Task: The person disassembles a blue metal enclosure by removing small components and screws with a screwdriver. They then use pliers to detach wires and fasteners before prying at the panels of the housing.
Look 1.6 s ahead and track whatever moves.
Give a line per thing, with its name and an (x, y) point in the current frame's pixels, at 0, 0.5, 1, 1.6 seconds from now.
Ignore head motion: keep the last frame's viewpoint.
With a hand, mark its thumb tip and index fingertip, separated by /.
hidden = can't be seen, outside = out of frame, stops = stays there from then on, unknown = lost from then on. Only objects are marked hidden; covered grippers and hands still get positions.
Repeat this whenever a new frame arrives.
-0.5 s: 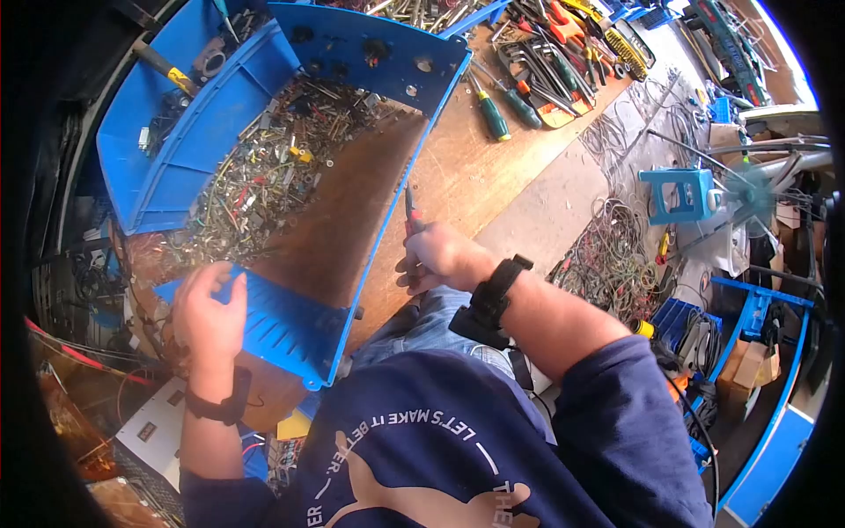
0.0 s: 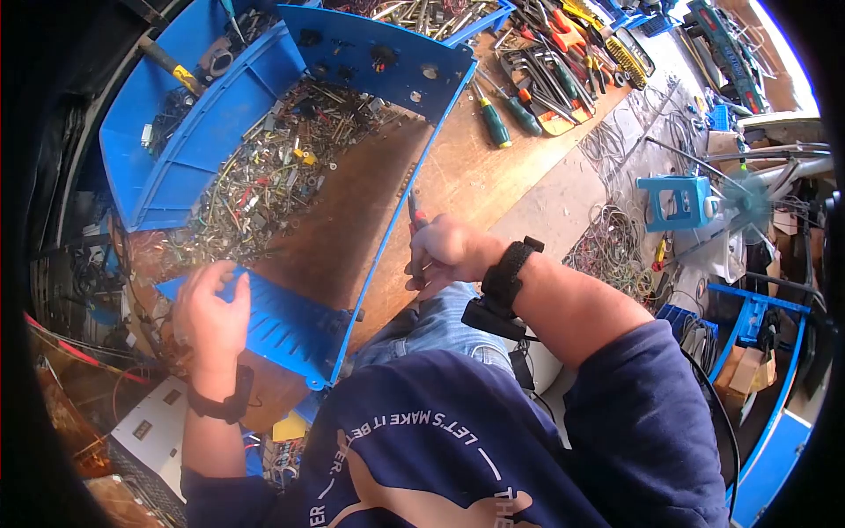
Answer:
blue metal enclosure: (389, 222) (388, 220) (362, 205) (291, 197)
red-handled needle-nose pliers: (417, 231) (417, 233) (482, 248) (477, 254)
right hand: (411, 256)/(413, 257) (411, 260)/(409, 257) (486, 276)/(474, 266) (494, 278)/(480, 265)

